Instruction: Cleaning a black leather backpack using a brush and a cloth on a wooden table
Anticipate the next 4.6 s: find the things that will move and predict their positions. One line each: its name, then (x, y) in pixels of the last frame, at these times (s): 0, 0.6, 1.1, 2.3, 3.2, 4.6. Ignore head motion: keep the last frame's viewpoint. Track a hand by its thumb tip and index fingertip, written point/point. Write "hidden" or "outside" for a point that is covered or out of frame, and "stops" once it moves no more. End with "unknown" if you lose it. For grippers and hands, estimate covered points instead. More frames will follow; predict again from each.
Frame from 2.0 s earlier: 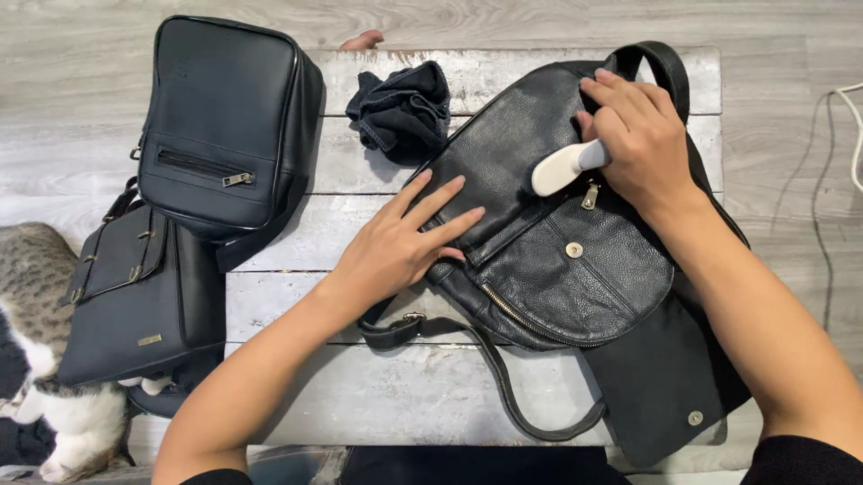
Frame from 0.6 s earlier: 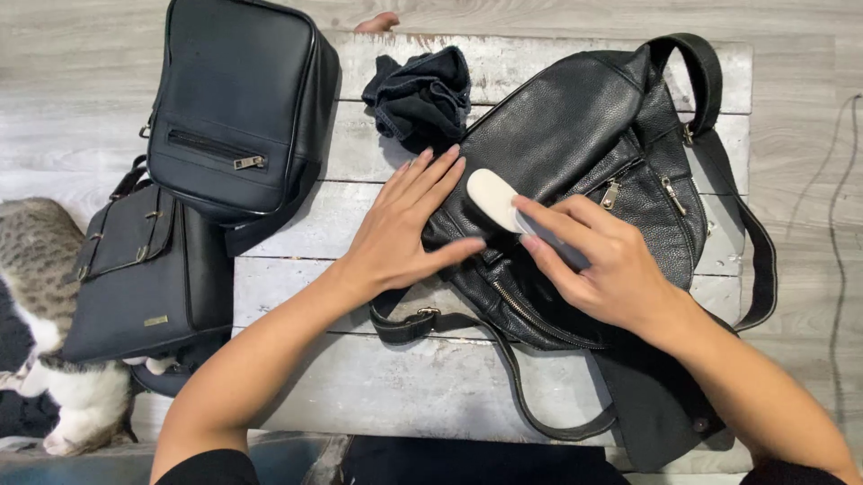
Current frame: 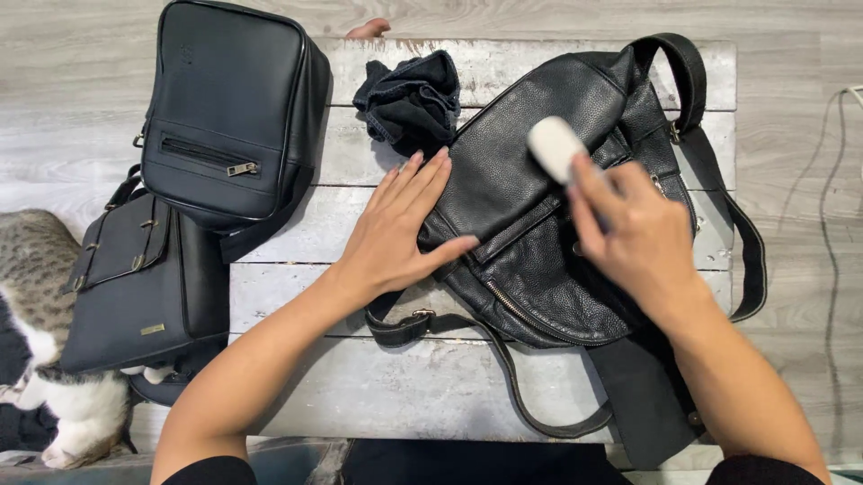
white brush with grey handle: (577, 170) (590, 149) (613, 115) (599, 131) (515, 186) (497, 166)
left hand: (476, 248)/(451, 163) (476, 245)/(453, 163) (472, 244)/(455, 162) (475, 248)/(452, 162) (475, 246)/(452, 164) (470, 248)/(408, 165)
right hand: (579, 198)/(575, 164) (589, 181)/(582, 145) (616, 138)/(618, 100) (596, 165)/(588, 137) (524, 204)/(507, 180) (504, 180)/(490, 161)

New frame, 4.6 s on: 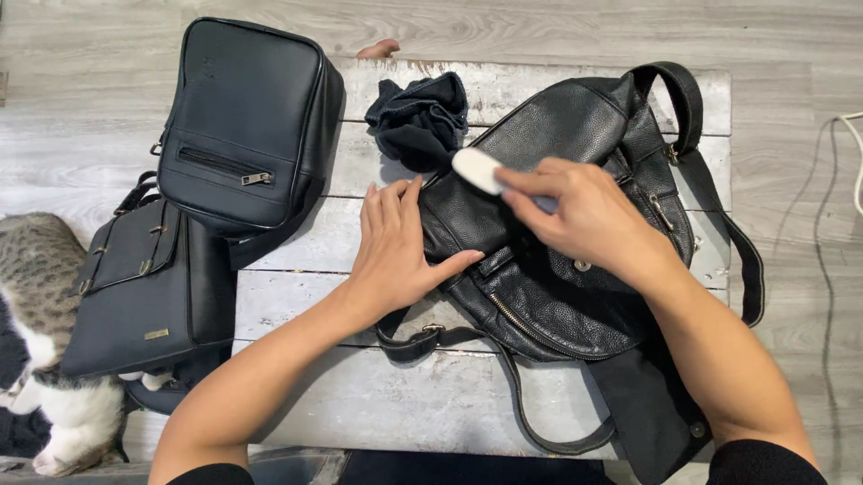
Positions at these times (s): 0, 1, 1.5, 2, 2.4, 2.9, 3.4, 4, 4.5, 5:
white brush with grey handle: (506, 183) (536, 124) (514, 148) (493, 178) (483, 171) (458, 197) (479, 199) (482, 233) (513, 211) (539, 190)
black leather backpack: (569, 229) (564, 228) (557, 226) (555, 227) (554, 227) (553, 227) (552, 228) (552, 225) (556, 226) (559, 225)
crumpled dark cloth: (418, 120) (416, 111) (389, 113) stops
left hand: (477, 261)/(420, 180) (410, 131)/(430, 99) (486, 287)/(499, 248) (475, 266)/(494, 253) (474, 266)/(492, 253) (477, 263)/(492, 253) (460, 260)/(462, 252) (459, 254)/(442, 262) (468, 256)/(455, 242) (471, 256)/(464, 238)
right hand: (512, 197)/(498, 178) (538, 142)/(536, 109) (518, 169)/(509, 140) (502, 198)/(493, 178) (484, 179)/(471, 168) (460, 209)/(446, 201) (487, 213)/(468, 197) (494, 248)/(471, 227) (521, 225)/(504, 203) (548, 208)/(535, 185)

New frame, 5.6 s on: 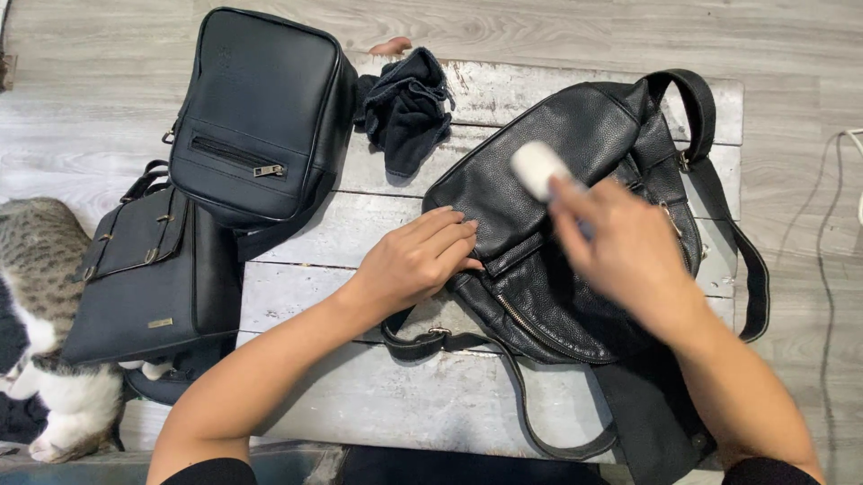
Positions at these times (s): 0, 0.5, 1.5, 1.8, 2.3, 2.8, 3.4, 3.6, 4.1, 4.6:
white brush with grey handle: (560, 191) (525, 229) (537, 209) (538, 192) (514, 182) (551, 149) (546, 162) (528, 182) (537, 172) (604, 124)
right hand: (558, 221)/(548, 192) (531, 252)/(516, 226) (545, 230)/(532, 205) (541, 214)/(529, 191) (517, 196)/(506, 177) (551, 167)/(546, 150) (545, 180)/(539, 165) (536, 200)/(522, 181) (544, 192)/(533, 170) (595, 139)/(600, 111)

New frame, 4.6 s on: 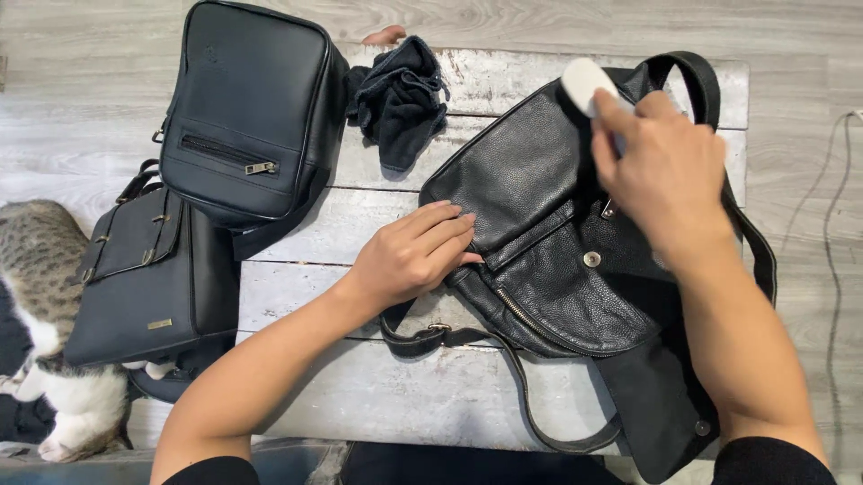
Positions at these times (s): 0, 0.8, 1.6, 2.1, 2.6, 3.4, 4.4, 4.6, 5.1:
white brush with grey handle: (603, 110) (561, 139) (536, 194) (563, 134) (610, 91) (624, 121) (632, 152) (595, 189) (612, 173)
right hand: (594, 126)/(598, 97) (556, 159)/(557, 152) (540, 210)/(524, 182) (564, 147)/(558, 131) (593, 103)/(606, 88) (617, 137)/(611, 121) (631, 173)/(628, 142) (593, 216)/(583, 186) (612, 197)/(602, 166)

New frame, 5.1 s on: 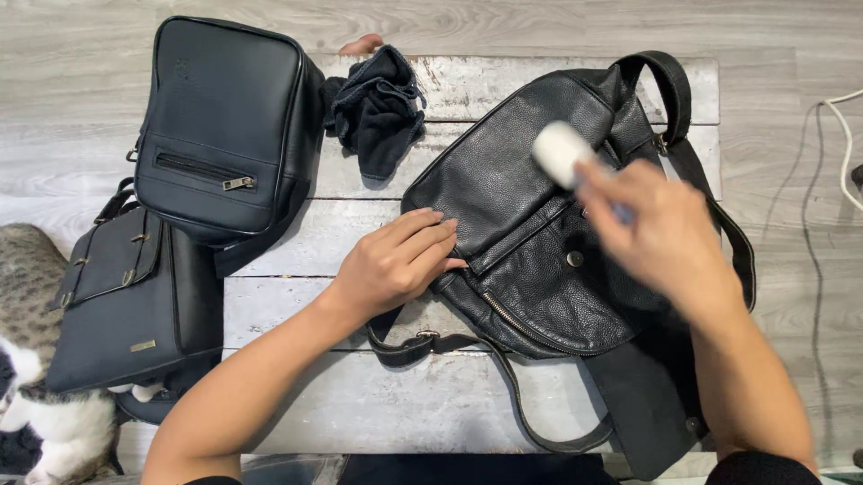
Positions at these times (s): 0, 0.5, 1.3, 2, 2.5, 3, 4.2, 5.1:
white brush with grey handle: (587, 175) (565, 199) (625, 143) (656, 126) (641, 138) (555, 214) (474, 230) (430, 195)
left hand: (464, 262)/(454, 241) (468, 254)/(457, 238) (463, 247)/(449, 228) (459, 245)/(445, 226) (458, 244)/(444, 227) (460, 247)/(446, 228) (444, 257)/(435, 254) (444, 257)/(435, 259)
right hand: (587, 199)/(577, 169) (570, 222)/(555, 199) (625, 165)/(622, 134) (657, 141)/(652, 115) (640, 158)/(639, 129) (560, 242)/(549, 209) (486, 249)/(463, 227) (428, 207)/(417, 195)

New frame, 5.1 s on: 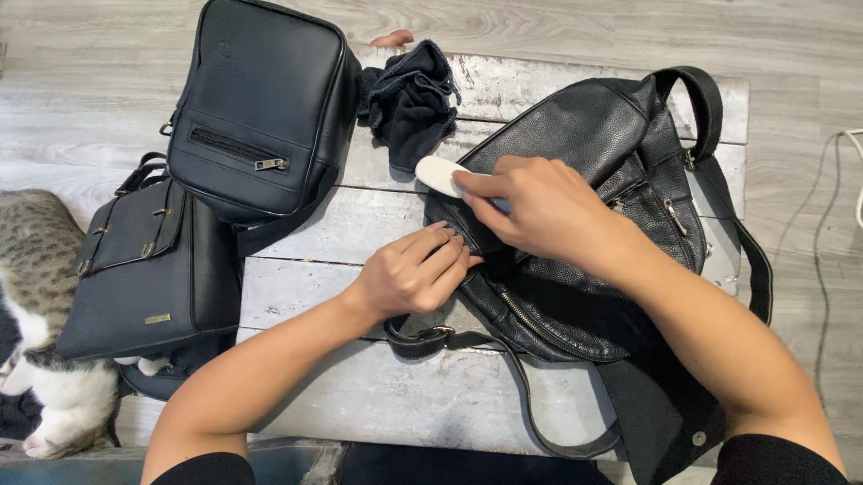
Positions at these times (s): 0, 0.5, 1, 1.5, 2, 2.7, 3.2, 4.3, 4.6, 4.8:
white brush with grey handle: (471, 189) (468, 206) (468, 213) (472, 222) (494, 248) (499, 256) (487, 236) (569, 139) (678, 80) (603, 114)
black leather backpack: (574, 226) (574, 227) (572, 228) (574, 227) (572, 227) (573, 227) (577, 225) (587, 228) (576, 251) (575, 274)
left hand: (477, 251)/(468, 253) (454, 256)/(450, 256) (449, 254)/(415, 247) (448, 257)/(402, 247) (449, 253)/(407, 246) (450, 257)/(404, 245) (452, 254)/(413, 246) (445, 233)/(481, 218) (448, 292)/(474, 267) (460, 360)/(478, 318)
right hand: (468, 200)/(456, 188) (465, 225)/(456, 216) (464, 231)/(456, 210) (469, 244)/(463, 223) (506, 279)/(488, 252) (509, 291)/(490, 250) (498, 268)/(478, 239) (563, 155)/(560, 125) (640, 121)/(667, 92) (566, 164)/(598, 147)

